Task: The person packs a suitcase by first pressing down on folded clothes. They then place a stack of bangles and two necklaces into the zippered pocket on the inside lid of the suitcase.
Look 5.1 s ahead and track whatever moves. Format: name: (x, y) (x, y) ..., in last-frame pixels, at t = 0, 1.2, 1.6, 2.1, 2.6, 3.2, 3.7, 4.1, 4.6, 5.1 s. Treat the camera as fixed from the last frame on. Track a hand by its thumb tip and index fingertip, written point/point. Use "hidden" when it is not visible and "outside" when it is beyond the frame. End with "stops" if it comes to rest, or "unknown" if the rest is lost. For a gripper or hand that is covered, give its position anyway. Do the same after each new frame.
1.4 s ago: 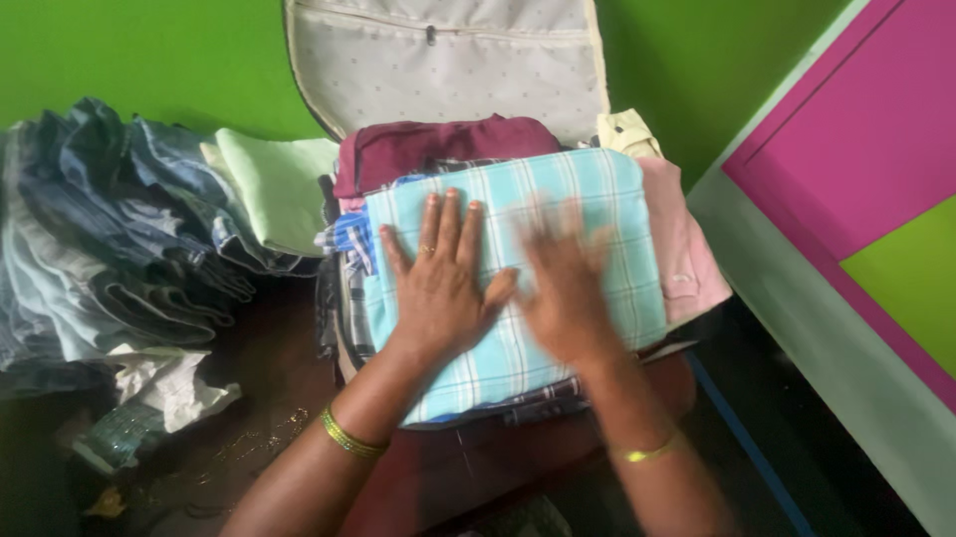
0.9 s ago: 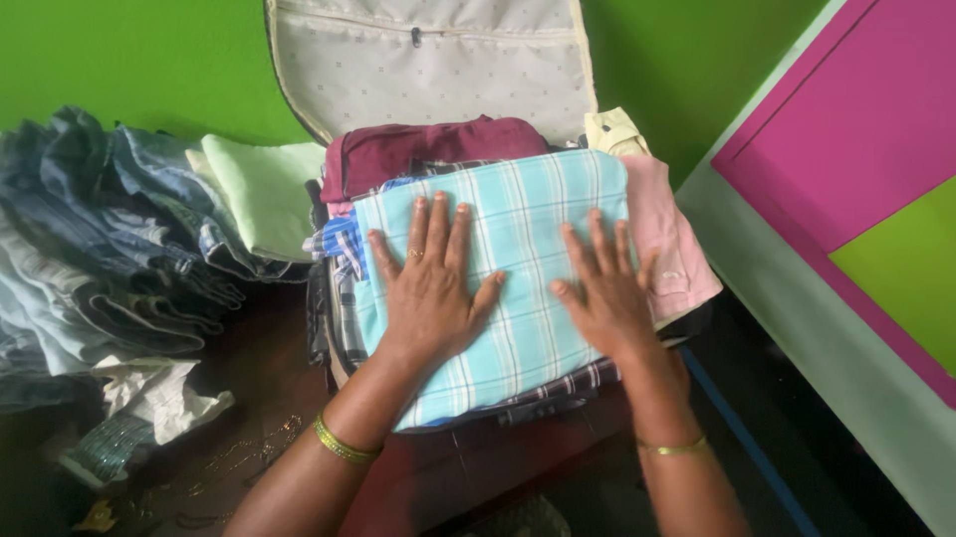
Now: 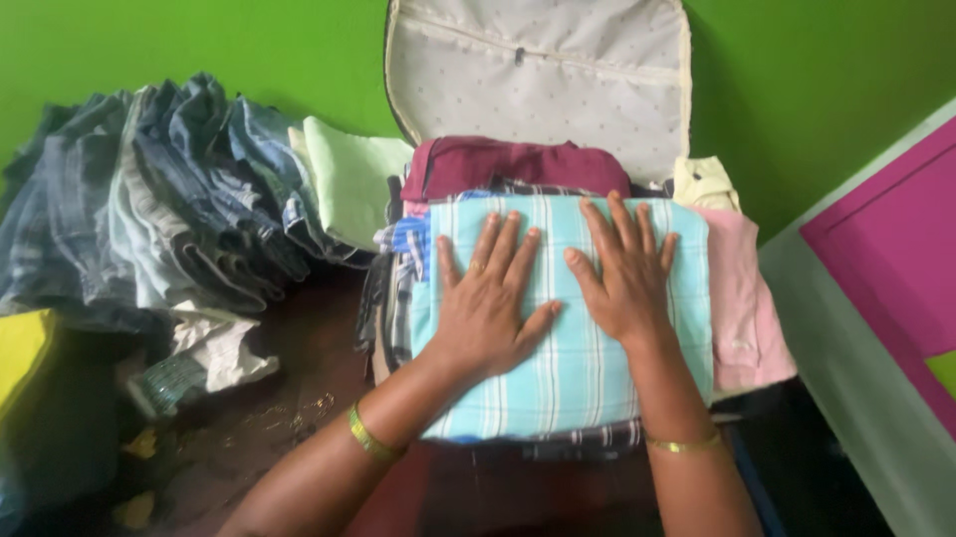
left hand: (556, 305)/(528, 227) (548, 283)/(520, 208) (552, 268)/(520, 215) (557, 269)/(530, 210) (551, 271)/(527, 208) (544, 276)/(527, 208) (542, 282)/(525, 216) (539, 179)/(520, 119) (427, 106)/(382, 84) (399, 108)/(385, 132)
right hand: (568, 252)/(588, 204) (475, 195)/(487, 151) (484, 196)/(490, 170) (508, 162)/(512, 153) (540, 182)/(546, 171) (537, 203)/(550, 181) (533, 208)/(546, 184) (635, 175)/(642, 146) (719, 97)/(730, 105) (686, 89)/(678, 107)

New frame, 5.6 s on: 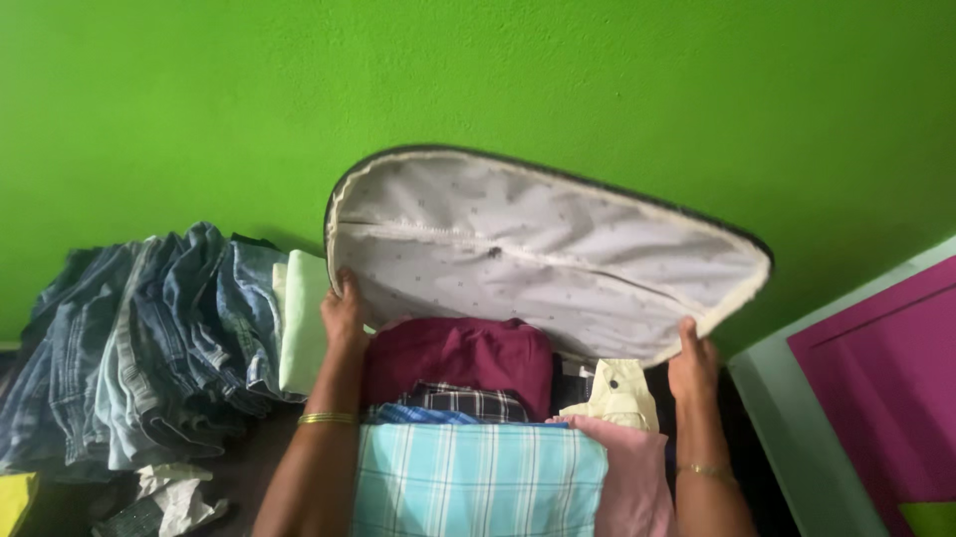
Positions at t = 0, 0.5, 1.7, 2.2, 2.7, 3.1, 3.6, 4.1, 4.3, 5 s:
suitcase lid with white lining and zippered pocket: (530, 258) (526, 245) (502, 240) (500, 238) (500, 238) (500, 238) (500, 238) (500, 238) (501, 236) (501, 228)
left hand: (346, 272)/(355, 283) (351, 269)/(359, 281) (474, 365)/(464, 340) (483, 415)/(451, 385) (472, 416)/(449, 403) (462, 414)/(444, 401) (468, 418)/(451, 391) (460, 412)/(451, 398) (457, 409)/(448, 393) (430, 316)/(428, 298)
right hand: (692, 320)/(673, 322) (678, 296)/(674, 297) (608, 299)/(622, 280) outside outside outside (375, 434)/(371, 418) (476, 238)/(484, 238) (466, 227)/(479, 236) (500, 223)/(502, 229)

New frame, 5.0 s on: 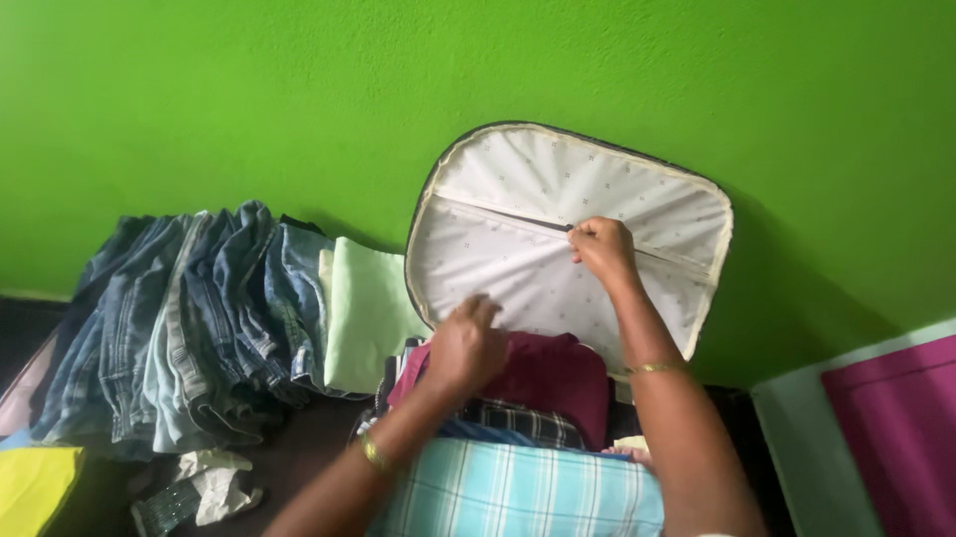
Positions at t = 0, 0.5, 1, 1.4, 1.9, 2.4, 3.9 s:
suitcase lid with white lining and zippered pocket: (568, 239) (608, 280) (613, 295) (611, 286) (615, 295) (612, 285) (607, 286)
left hand: (498, 326)/(497, 307) (543, 314)/(526, 294) (567, 291)/(534, 307) (556, 280)/(531, 304) (548, 276)/(530, 304) (566, 322)/(551, 308) (600, 299)/(615, 302)
right hand: (572, 235)/(572, 240) (587, 306)/(593, 308) (624, 318)/(631, 324) (641, 315)/(645, 318) (626, 307)/(629, 306) (643, 291)/(643, 284) (618, 340)/(623, 325)

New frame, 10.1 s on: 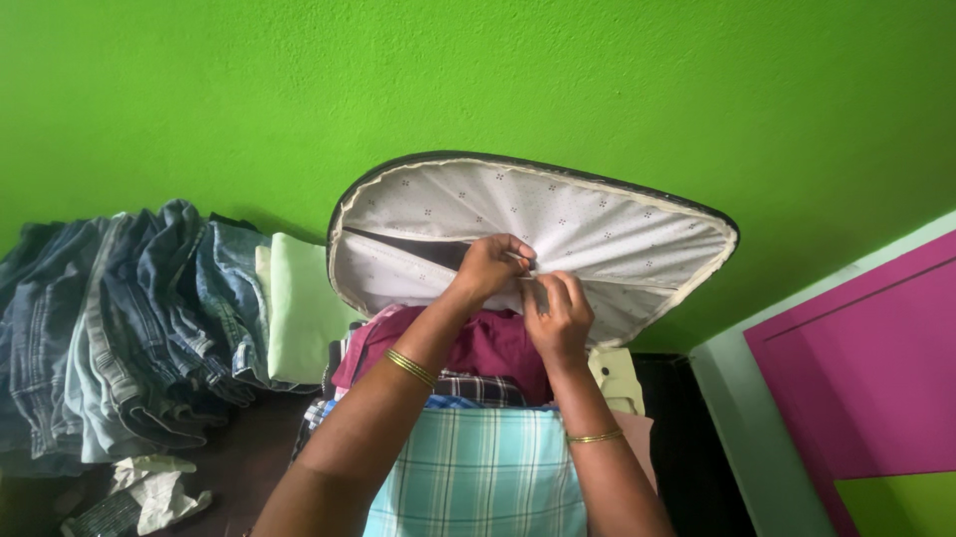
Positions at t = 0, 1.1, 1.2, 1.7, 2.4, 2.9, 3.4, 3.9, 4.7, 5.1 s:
left hand: (526, 263)/(530, 258) (528, 274)/(531, 258) (528, 282)/(533, 260) (527, 277)/(526, 259) (525, 279)/(523, 260) (522, 280)/(522, 267) (519, 284)/(520, 271) (511, 271)/(522, 245) (515, 266)/(515, 234) (506, 270)/(511, 237)
right hand: (526, 283)/(540, 279) (539, 287)/(540, 281) (539, 284)/(541, 280) (541, 283)/(539, 276) (538, 290)/(538, 283) (534, 290)/(532, 283) (538, 288)/(536, 280) (545, 295)/(546, 289) (505, 356)/(506, 353) (514, 352)/(507, 349)

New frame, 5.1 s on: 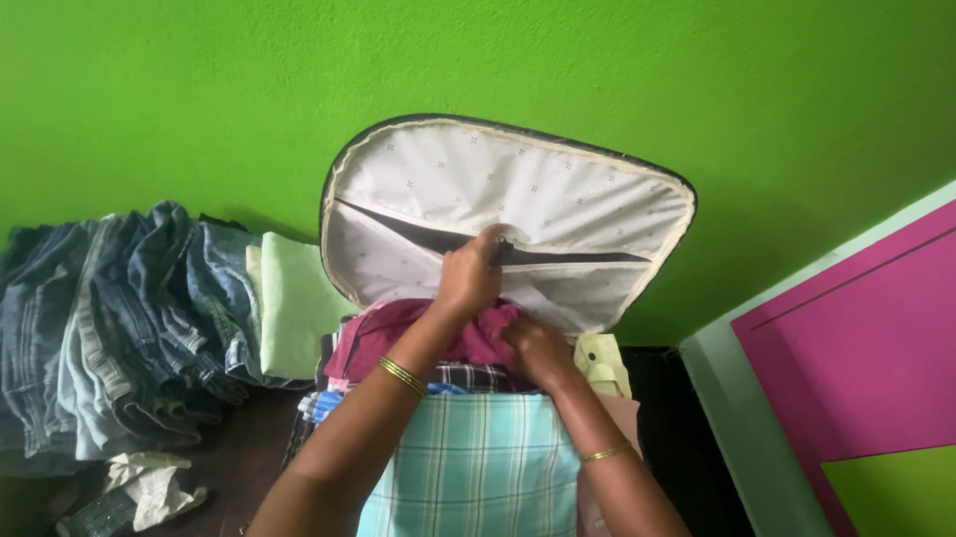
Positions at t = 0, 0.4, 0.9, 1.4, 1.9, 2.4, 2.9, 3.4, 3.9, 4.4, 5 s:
left hand: (498, 258)/(503, 224) (497, 270)/(503, 230) (499, 276)/(504, 239) (483, 275)/(502, 228) (484, 264)/(504, 223) (497, 285)/(509, 235) (494, 279)/(507, 235) (488, 273)/(507, 234) (486, 263)/(502, 236) (483, 255)/(496, 246) (486, 250)/(497, 240)
right hand: (509, 339)/(502, 337) (497, 428)/(485, 417) (457, 536)/(452, 525) (523, 378)/(520, 367) (513, 307)/(518, 295) (510, 254)/(515, 242) (565, 260)/(560, 253) (518, 263)/(526, 245) (526, 257)/(525, 251) (561, 264)/(558, 262) (641, 276)/(648, 273)

